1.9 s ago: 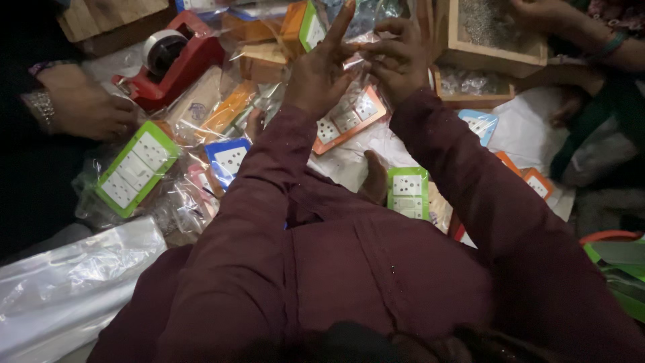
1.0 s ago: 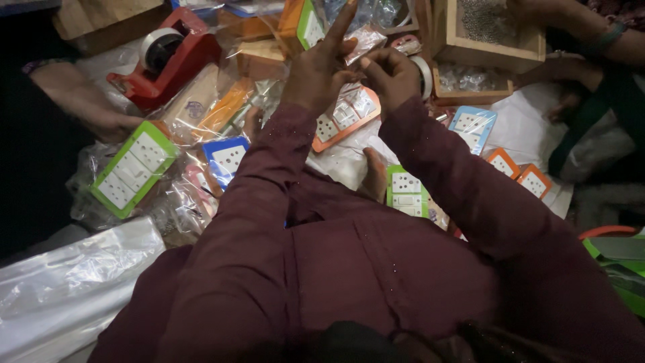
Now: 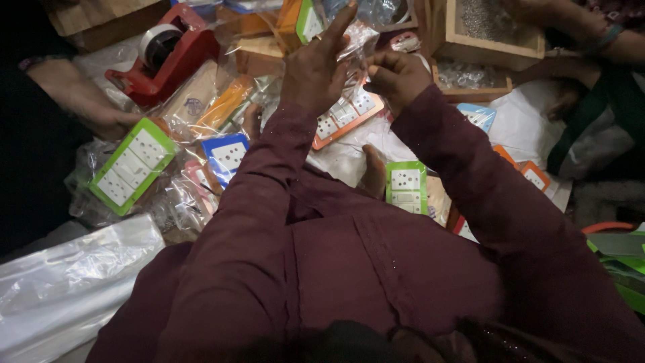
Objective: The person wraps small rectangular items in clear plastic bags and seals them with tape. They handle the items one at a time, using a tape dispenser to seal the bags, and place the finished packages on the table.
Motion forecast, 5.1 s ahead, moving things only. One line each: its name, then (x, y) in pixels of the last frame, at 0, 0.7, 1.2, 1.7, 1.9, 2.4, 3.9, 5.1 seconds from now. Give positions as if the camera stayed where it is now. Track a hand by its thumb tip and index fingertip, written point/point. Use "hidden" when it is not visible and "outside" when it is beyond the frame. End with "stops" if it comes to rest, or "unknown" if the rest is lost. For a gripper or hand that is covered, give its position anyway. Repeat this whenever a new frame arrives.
green-faced wooden socket box in clear plastic bag: (353, 50) (354, 51) (354, 48) (357, 50) (360, 47) (356, 51) (340, 42) (351, 85)
left hand: (347, 64)/(346, 7) (344, 64)/(339, 8) (345, 64)/(334, 11) (350, 67)/(337, 4) (347, 65)/(360, 22) (354, 70)/(331, 12) (341, 67)/(291, 20) (336, 114)/(334, 55)
right hand: (371, 68)/(366, 65) (360, 58)/(354, 65) (391, 106)/(399, 91) (450, 117)/(437, 106) (437, 121)/(436, 106) (411, 131)/(409, 125) (399, 80)/(398, 70) (438, 127)/(441, 118)

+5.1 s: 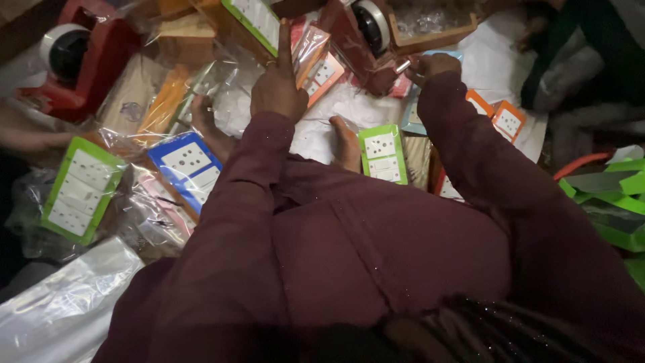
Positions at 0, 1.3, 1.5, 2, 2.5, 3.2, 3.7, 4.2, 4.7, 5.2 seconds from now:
green-faced wooden socket box in clear plastic bag: (305, 52) (303, 54) (309, 54) (318, 50) (319, 43) (321, 42) (315, 49) (303, 77) (294, 67) (317, 57)
left hand: (297, 87)/(279, 21) (307, 81)/(264, 23) (316, 74)/(279, 20) (309, 102)/(291, 26) (304, 88)/(283, 25) (312, 78)/(267, 20) (302, 96)/(271, 17) (289, 60)/(229, 1) (296, 55)/(239, 17) (329, 105)/(289, 1)
right hand: (407, 81)/(409, 70) (306, 74)/(324, 92) (324, 101)/(342, 104) (403, 62)/(401, 52) (417, 89)/(410, 88) (305, 80)/(316, 92) (327, 103)/(332, 94) (307, 96)/(306, 47) (301, 79)/(286, 31) (327, 47)/(324, 18)

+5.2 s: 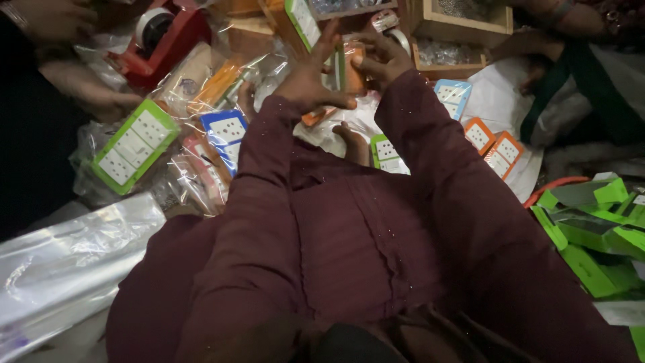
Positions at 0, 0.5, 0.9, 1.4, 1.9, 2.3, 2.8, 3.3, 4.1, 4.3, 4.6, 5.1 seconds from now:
green-faced wooden socket box in clear plastic bag: (348, 69) (348, 64) (341, 65) (345, 61) (348, 63) (347, 63) (349, 63) (345, 59) (347, 82) (339, 85) (338, 83) (349, 73)
left hand: (352, 109)/(333, 20) (362, 86)/(338, 11) (350, 94)/(335, 20) (347, 88)/(340, 18) (349, 88)/(341, 19) (351, 89)/(342, 20) (351, 83)/(341, 19) (347, 86)/(336, 20) (373, 100)/(395, 85) (375, 110)/(395, 98) (376, 104)/(393, 90) (360, 92)/(362, 62)
right hand: (358, 62)/(358, 38) (352, 52)/(352, 39) (418, 70)/(422, 67) (387, 77)/(401, 67) (390, 53)/(389, 60) (389, 49)/(380, 60) (420, 53)/(410, 63) (422, 52)/(415, 63) (398, 38)/(398, 37) (367, 61)/(370, 59) (363, 58)/(371, 59) (369, 80)/(385, 83)

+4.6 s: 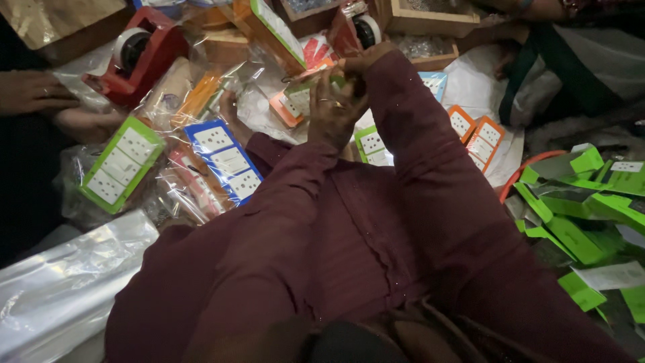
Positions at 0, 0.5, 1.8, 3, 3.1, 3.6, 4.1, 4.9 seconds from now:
green-faced wooden socket box in clear plastic bag: (317, 85) (327, 74) (300, 57) (319, 52) (319, 52) (320, 51) (314, 50) (314, 47)
left hand: (357, 101)/(371, 86) (340, 91)/(337, 60) (327, 77)/(279, 25) (337, 67)/(279, 12) (336, 67)/(281, 13) (335, 63)/(281, 11) (329, 60)/(271, 10) (324, 54)/(273, 11)
right hand: (340, 59)/(347, 59) (348, 79)/(364, 81) (330, 70)/(327, 60) (393, 72)/(390, 62) (395, 68)/(391, 60) (396, 66)/(394, 58) (365, 80)/(366, 76) (332, 61)/(331, 54)

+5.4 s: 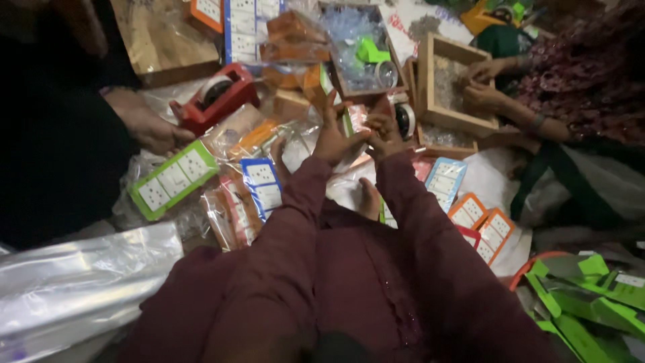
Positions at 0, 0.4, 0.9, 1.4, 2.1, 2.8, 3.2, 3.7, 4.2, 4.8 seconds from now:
green-faced wooden socket box in clear plastic bag: (355, 123) (361, 128) (344, 115) (354, 136) (343, 139) (353, 146) (352, 159) (354, 156) (352, 138) (349, 137)
left hand: (372, 134)/(333, 83) (372, 144)/(347, 89) (352, 123)/(327, 83) (326, 107)/(338, 106) (340, 132)/(328, 128) (341, 158)/(342, 133) (348, 160)/(335, 129) (355, 166)/(331, 133) (348, 160)/(346, 120) (339, 159)/(325, 114)
right hand: (361, 129)/(369, 114) (373, 120)/(376, 112) (349, 145)/(372, 102) (369, 119)/(382, 106) (331, 168)/(344, 121) (363, 148)/(366, 136) (422, 168)/(431, 165) (411, 150)/(419, 150) (409, 148)/(417, 149) (412, 162)/(419, 164)

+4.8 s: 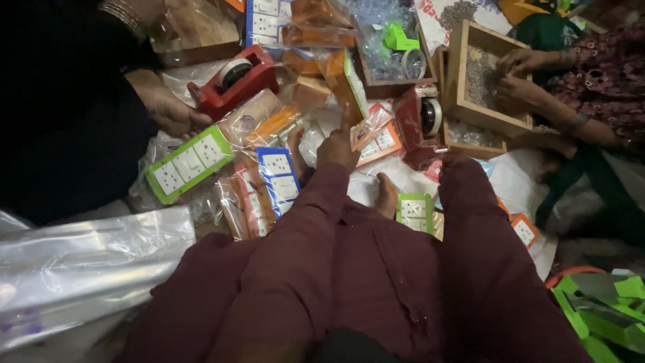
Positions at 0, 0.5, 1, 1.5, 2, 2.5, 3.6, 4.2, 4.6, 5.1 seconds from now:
green-faced wooden socket box in clear plastic bag: (369, 129) (370, 126) (374, 122) (366, 121) (391, 127) (386, 122) (505, 203) (510, 232) hidden hidden
left hand: (357, 152)/(346, 104) (360, 151)/(345, 110) (364, 148)/(347, 103) (358, 141)/(337, 83) (399, 154)/(373, 107) (351, 89)/(338, 71) (318, 182)/(305, 148) (345, 252)/(330, 197) (345, 274)/(336, 213) (346, 279)/(341, 222)
right hand: (434, 159)/(440, 162) (400, 135)/(401, 141) (364, 134)/(370, 145) (352, 133)/(363, 131) (376, 167)/(384, 147) (396, 148)/(387, 124) (551, 237)/(568, 224) (519, 230)/(526, 215) (514, 237)/(516, 219) (398, 219)/(405, 193)

